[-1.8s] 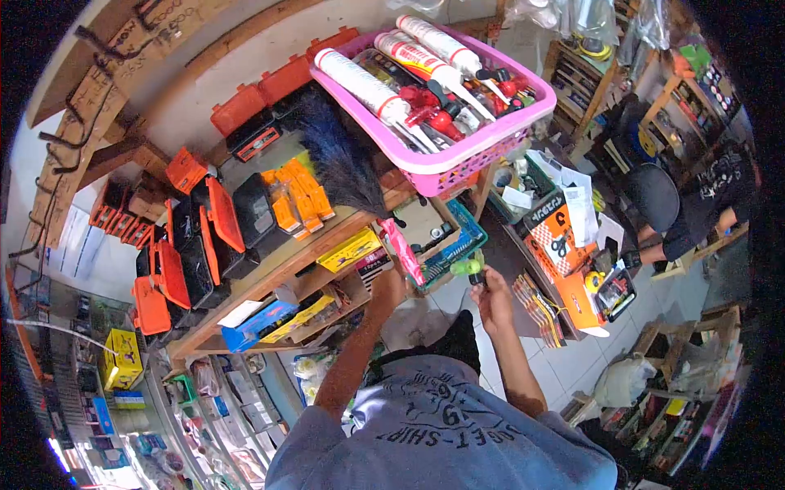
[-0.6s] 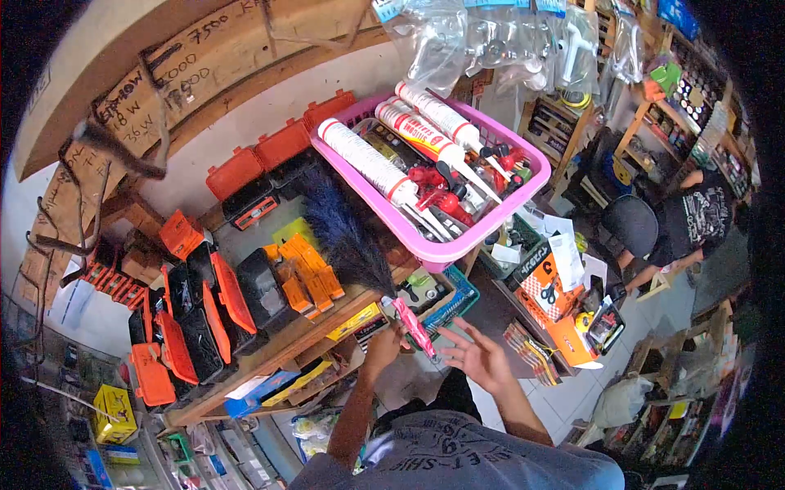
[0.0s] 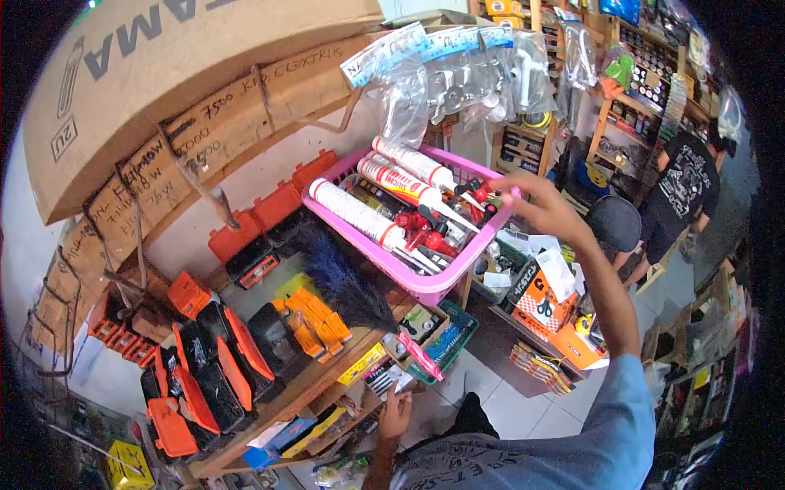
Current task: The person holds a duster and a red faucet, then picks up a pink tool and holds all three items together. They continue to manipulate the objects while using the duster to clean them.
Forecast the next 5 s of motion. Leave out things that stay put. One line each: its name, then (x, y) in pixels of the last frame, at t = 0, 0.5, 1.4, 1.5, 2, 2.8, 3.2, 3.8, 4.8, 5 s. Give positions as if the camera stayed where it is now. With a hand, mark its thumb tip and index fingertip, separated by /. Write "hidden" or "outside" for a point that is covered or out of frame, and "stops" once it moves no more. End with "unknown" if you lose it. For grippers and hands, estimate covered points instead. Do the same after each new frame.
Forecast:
dark feather duster with pink handle: (356, 298) (356, 298) (356, 298) (356, 298) (356, 298) (382, 308) (358, 445) (347, 432) (344, 440) (350, 436)
red faucet with black handle: (478, 192) (473, 186) (458, 428) (461, 431) (468, 450) (372, 425) (341, 445) (285, 474) (287, 487) (290, 481)
left hand: (409, 399)/(396, 383) (377, 429)/(367, 420) (446, 411)/(465, 407) (454, 409)/(474, 411) (468, 436)/(490, 434) (331, 426)/(358, 412) (257, 472)/(263, 443) (240, 487)/(239, 456) outside/(237, 456) outside/(249, 454)
right hand: (507, 205)/(493, 191) (479, 190)/(468, 180) (459, 425)/(451, 414) (462, 424)/(455, 414) (447, 348)/(438, 344) (434, 352)/(439, 378) (429, 434)/(447, 435) (418, 422)/(438, 423) (414, 427)/(431, 427) (420, 431)/(439, 429)

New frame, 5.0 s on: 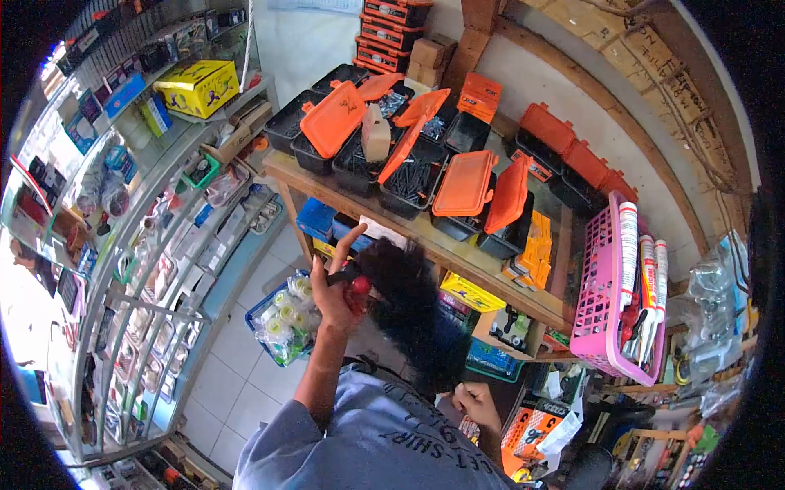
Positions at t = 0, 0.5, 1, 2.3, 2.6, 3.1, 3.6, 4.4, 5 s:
dark feather duster with pink handle: (415, 321) (423, 341) (405, 342) (415, 351) (411, 351) (434, 330) (437, 328) (420, 343) (436, 333)
red faucet with black handle: (356, 289) hidden hidden hidden hidden (386, 294) (385, 292) (412, 285) (384, 312)
left hand: (308, 256)/(367, 228) (306, 263)/(392, 245) (322, 263)/(386, 248) (337, 266)/(393, 249) (341, 265)/(398, 252) (343, 262)/(395, 248) (345, 263)/(393, 249) (368, 280)/(407, 270) (363, 273)/(406, 268)
right hand: (453, 389)/(455, 403) (461, 399)/(464, 415) (446, 400)/(450, 419) (460, 411)/(457, 419) (447, 415)/(445, 406) (453, 403)/(453, 390) (460, 400)/(457, 393) (470, 388)/(468, 382) (476, 389)/(475, 382)

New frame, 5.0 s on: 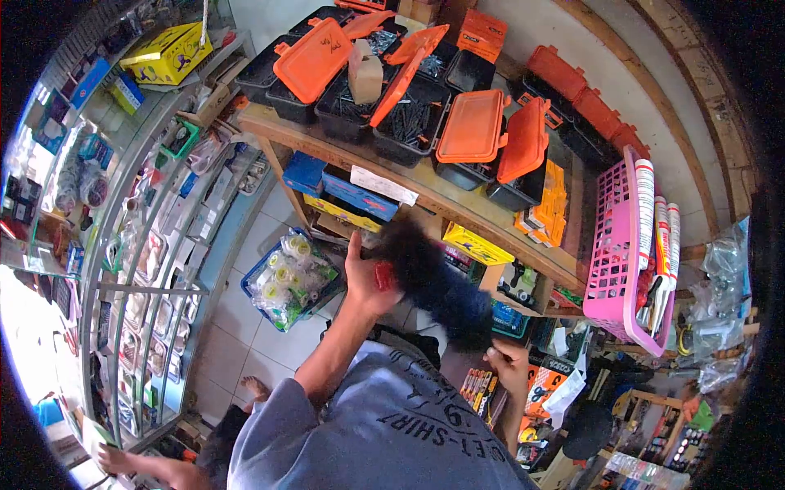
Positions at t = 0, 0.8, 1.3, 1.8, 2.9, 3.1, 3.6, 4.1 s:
dark feather duster with pink handle: (442, 292) (419, 308) (426, 316) stops
red faucet with black handle: (385, 273) (394, 232) hidden hidden (395, 234) (401, 238) (399, 235) hidden
left hand: (359, 230)/(407, 223) (337, 227)/(379, 213) (380, 254)/(384, 214) (364, 253)/(387, 213) (364, 256)/(386, 209) (363, 254)/(387, 209) (350, 253)/(385, 209) (331, 247)/(383, 218)
right hand: (486, 353)/(484, 345) (482, 363)/(481, 351) (488, 367)/(488, 355) stops

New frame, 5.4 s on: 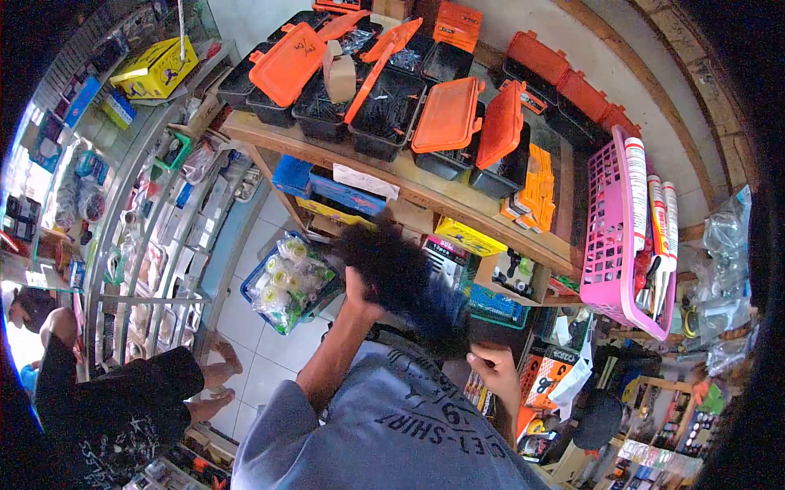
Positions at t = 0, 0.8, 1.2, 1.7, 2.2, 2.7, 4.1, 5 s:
dark feather duster with pink handle: (415, 292) (419, 302) (425, 290) (399, 293) (413, 284) (428, 272) (413, 286) (392, 306)
red faucet with black handle: hidden hidden hidden hidden (355, 254) (362, 254) (361, 252) (346, 235)
left hand: (361, 238)/(390, 224) (367, 252)/(380, 237) (359, 254)/(376, 234) (334, 232)/(361, 212) (334, 233)/(356, 210) (337, 232)/(361, 211) (337, 236)/(364, 205) (309, 225)/(339, 198)
right hand: (468, 360)/(467, 346) (475, 358)/(476, 346) (471, 358)/(472, 345) (454, 356)/(455, 343) (453, 356)/(454, 346) (455, 357)/(457, 346) (446, 360)/(448, 349) (439, 369)/(441, 358)

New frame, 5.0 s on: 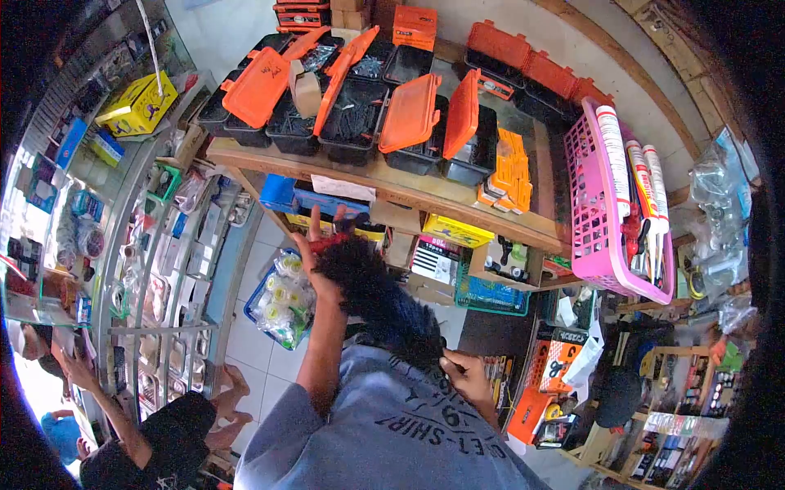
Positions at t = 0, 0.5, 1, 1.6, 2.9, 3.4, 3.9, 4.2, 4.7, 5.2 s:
dark feather duster with pink handle: (386, 306) (412, 303) (408, 310) (388, 296) (394, 291) (499, 259) (492, 169) (491, 163) stops
red faucet with black handle: (331, 241) (359, 254) (346, 255) hidden hidden (347, 260) (353, 270) (341, 277) (398, 273) (430, 304)
left hand: (295, 236)/(320, 207) (348, 248)/(335, 211) (311, 240)/(337, 218) (322, 241)/(348, 212) (314, 249)/(340, 224) (309, 250)/(334, 224) (317, 258)/(342, 235) (310, 265)/(332, 249) (376, 251)/(400, 250) (429, 280)/(445, 288)
right hand: (441, 362)/(442, 352) (462, 350)/(463, 337) (470, 361)/(470, 348) (444, 348)/(444, 338) (457, 346)/(457, 335) (519, 336)/(524, 349) (507, 234)/(515, 195) (509, 249)/(516, 207) (503, 284)/(494, 256) (465, 313)/(458, 306)

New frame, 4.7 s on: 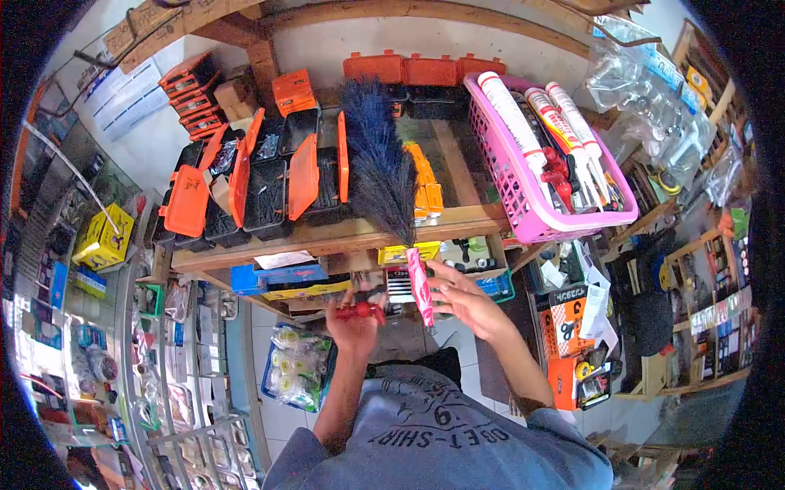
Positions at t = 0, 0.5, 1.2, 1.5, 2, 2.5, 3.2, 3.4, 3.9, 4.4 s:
red faucet with black handle: (361, 311) (405, 326) (472, 258) (455, 259) stops
red faucet with black handle: (558, 180) (558, 180) (558, 180) (558, 180) (558, 180) (558, 180) (560, 232) (465, 323) (374, 341) (319, 319)
left hand: (332, 300)/(351, 291) (394, 306)/(411, 307) (458, 274)/(457, 250) (453, 290)/(458, 273) (457, 303)/(459, 282) (431, 330)/(432, 316) (385, 312)/(394, 322) (364, 322)/(378, 323) (326, 320)/(377, 300) (277, 313)/(311, 284)
right hand: (441, 285)/(430, 263) (436, 322)/(431, 318) (489, 240)/(489, 245) (464, 239)/(470, 239) (498, 285)/(486, 280) (580, 165)/(580, 157) (606, 219)/(610, 212) (504, 316)/(509, 299) (397, 314)/(403, 290) (432, 255)/(411, 258)

